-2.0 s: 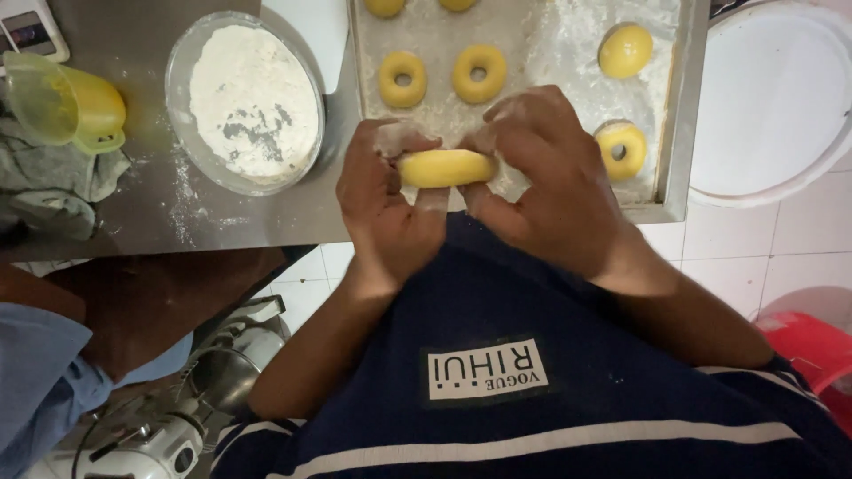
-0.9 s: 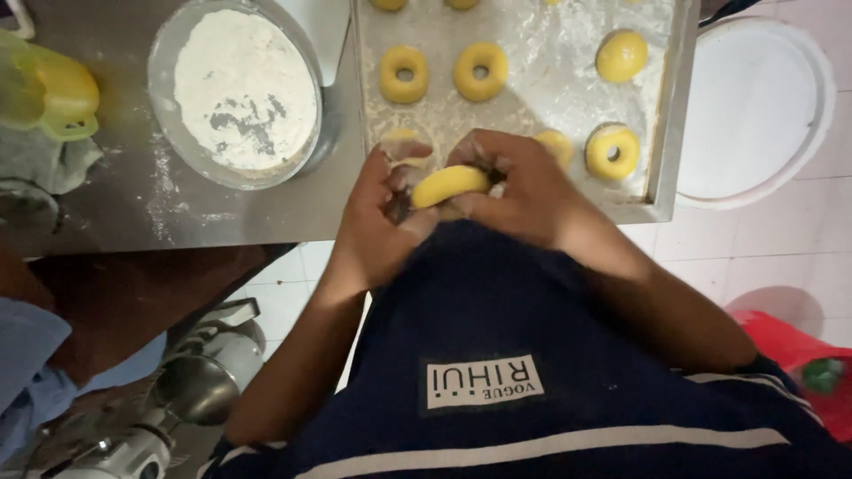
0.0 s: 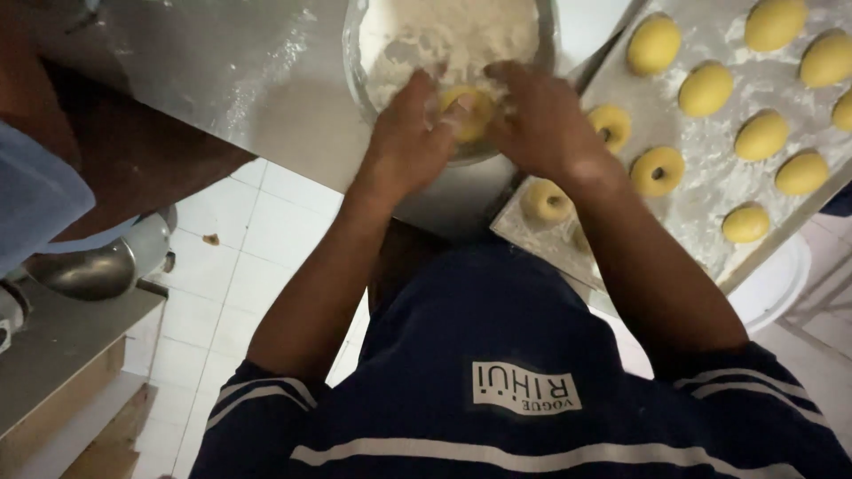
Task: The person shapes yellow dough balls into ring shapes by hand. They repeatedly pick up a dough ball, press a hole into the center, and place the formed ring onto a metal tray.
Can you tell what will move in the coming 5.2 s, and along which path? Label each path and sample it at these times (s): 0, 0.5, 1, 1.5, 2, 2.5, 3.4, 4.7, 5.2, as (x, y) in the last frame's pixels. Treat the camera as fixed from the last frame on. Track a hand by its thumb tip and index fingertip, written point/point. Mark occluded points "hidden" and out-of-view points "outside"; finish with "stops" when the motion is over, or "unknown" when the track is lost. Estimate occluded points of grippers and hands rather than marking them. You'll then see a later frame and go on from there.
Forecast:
yellow dough ring: (466, 113) (451, 120) (497, 150) (712, 287) (686, 269) (717, 216) (723, 208) stops
left hand: (451, 105)/(441, 64) (423, 103)/(414, 52) (492, 167)/(518, 100) (729, 301)/(746, 294) (680, 268)/(711, 233) (706, 223)/(734, 192) (685, 238)/(722, 201) (643, 219)/(666, 193) (644, 226)/(669, 201)
right hand: (498, 110)/(484, 71) (458, 117)/(469, 90) (518, 172)/(527, 144) (716, 304)/(739, 298) (712, 292)/(717, 273) (728, 246)/(747, 218) (726, 265)/(754, 237) (731, 246)/(763, 229) (720, 235)/(747, 228)

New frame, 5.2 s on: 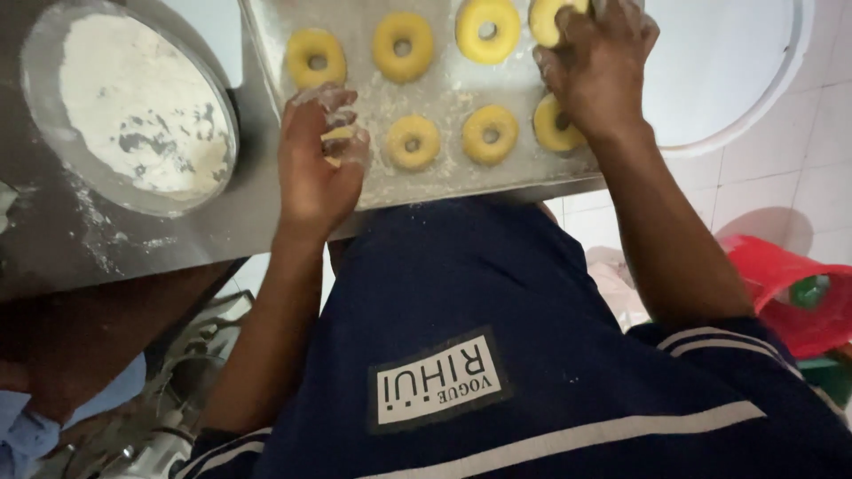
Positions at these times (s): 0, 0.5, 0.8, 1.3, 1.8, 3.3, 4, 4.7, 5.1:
yellow dough piece: (555, 20) (518, 72) (457, 158) (401, 159) (441, 164) (423, 213) (421, 212) (445, 200) (440, 209)
left hand: (356, 134)/(353, 94) (404, 156)/(368, 86) (487, 251)/(402, 128) (245, 247)/(408, 159) (417, 302)/(449, 175) (414, 217)/(406, 189) (397, 197)/(399, 197) (415, 207)/(415, 155) (425, 208)/(414, 199)

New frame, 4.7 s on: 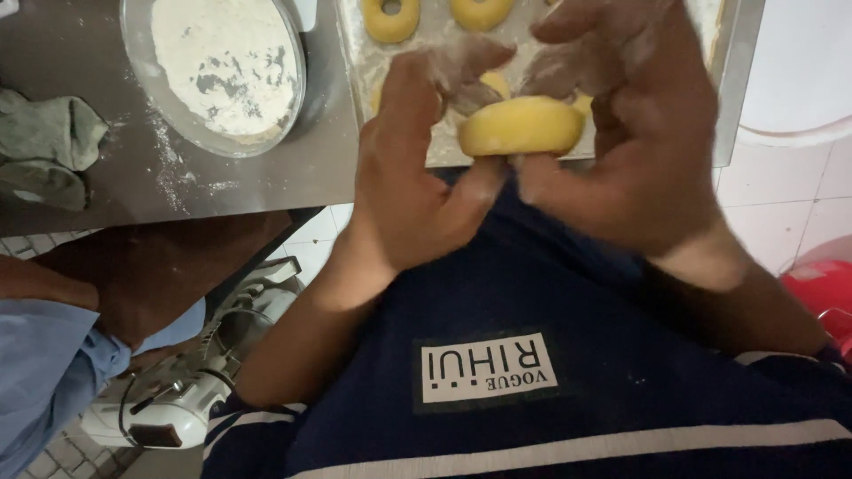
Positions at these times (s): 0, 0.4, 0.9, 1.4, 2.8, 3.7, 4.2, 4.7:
yellow dough piece: (520, 128) (512, 138) (497, 108) (452, 100) (464, 125) (468, 131) (461, 137) (404, 143)
left hand: (483, 141)/(492, 73) (495, 140)/(484, 127) (465, 109)/(459, 84) (455, 111)/(429, 96) (454, 129)/(460, 110) (450, 134)/(437, 127) (442, 117)/(440, 90) (394, 133)/(393, 101)
right hand: (517, 134)/(533, 85) (526, 148)/(531, 121) (506, 123)/(526, 68) (484, 103)/(461, 49) (449, 145)/(455, 88) (460, 142)/(488, 107) (460, 159)/(479, 111) (409, 133)/(397, 110)

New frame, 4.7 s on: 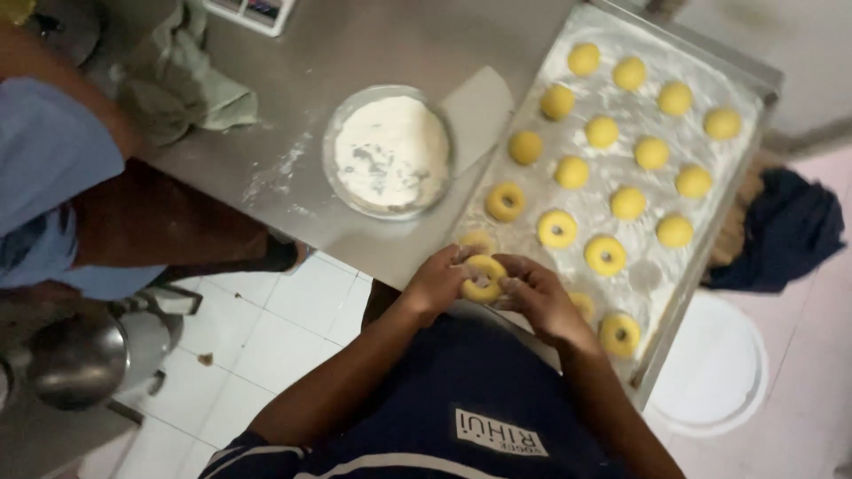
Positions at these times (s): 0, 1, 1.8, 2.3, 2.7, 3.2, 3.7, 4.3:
yellow dough piece: (482, 278) (405, 135) (407, 141) (423, 152) (511, 164) (621, 252) (569, 291) (663, 303)
left hand: (479, 268)/(482, 250) (374, 141)/(371, 129) (402, 145)/(400, 114) (414, 161)/(414, 123) (503, 178)/(504, 137) (621, 242)/(621, 239) (569, 289)/(573, 267) (693, 291)/(693, 280)
right hand: (502, 275)/(493, 257) (417, 128)/(411, 116) (415, 157)/(419, 130) (415, 166)/(431, 144) (511, 197)/(537, 149) (614, 254)/(640, 254) (578, 296)/(586, 289) (654, 320)/(659, 305)

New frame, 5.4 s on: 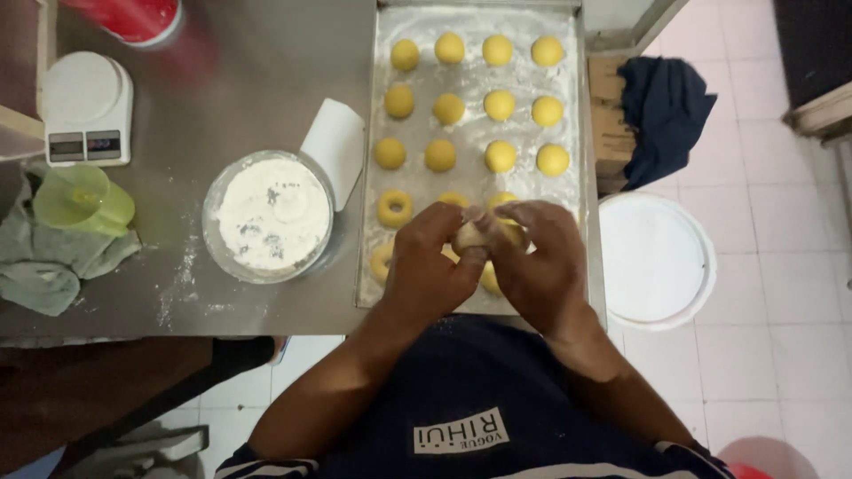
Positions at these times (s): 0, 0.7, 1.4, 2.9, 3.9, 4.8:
yellow dough piece: (485, 236) (509, 242) (569, 207) (559, 203) stops
left hand: (472, 236)/(475, 227) (489, 239)/(493, 234) (567, 213)/(560, 198) (347, 259)/(340, 242) (344, 265)/(340, 251) (344, 270)/(344, 255)
right hand: (491, 225)/(493, 223) (528, 254)/(527, 236) (562, 226)/(579, 204) (571, 240)/(574, 200) (553, 235)/(555, 214) (533, 261)/(534, 240)

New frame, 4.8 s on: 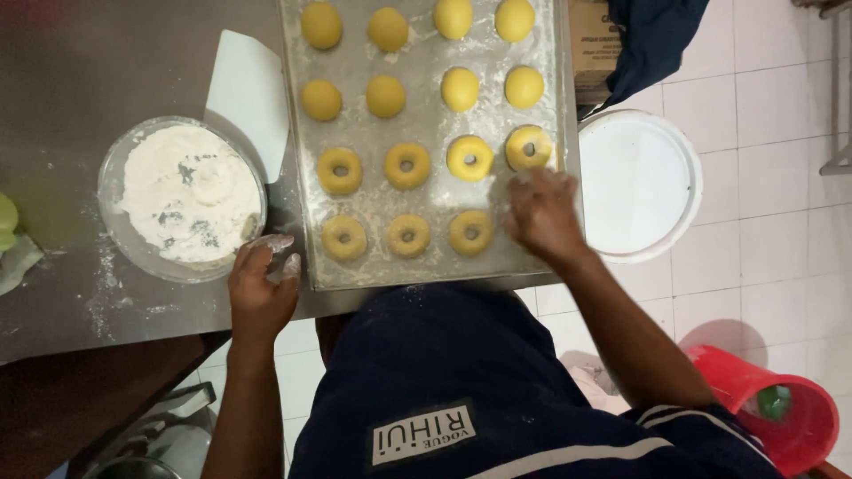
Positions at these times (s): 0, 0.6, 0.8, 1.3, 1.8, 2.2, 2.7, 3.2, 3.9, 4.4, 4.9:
yellow dough ball: (321, 100) (321, 100) (321, 100) (321, 100) (321, 100) (321, 100) (321, 100) (321, 100) (316, 101) (318, 113) (331, 122)
left hand: (292, 257)/(288, 240) (292, 256)/(288, 240) (296, 254)/(289, 241) (213, 274)/(201, 282) (188, 278)/(160, 271) (182, 290)/(151, 290) (121, 270)/(84, 264) (134, 269)/(88, 266) (143, 354)/(99, 361) (111, 381)/(63, 385) (81, 308)/(28, 305)
right hand: (508, 213)/(507, 189) (536, 181)/(538, 159) (530, 187)/(539, 156) (368, 239)/(346, 210) (239, 199)/(229, 174) (235, 207)/(225, 198) (267, 128)/(248, 111) (264, 36)/(274, 34) (324, 123)/(312, 81) (328, 121)/(322, 109) (333, 138)/(328, 110)

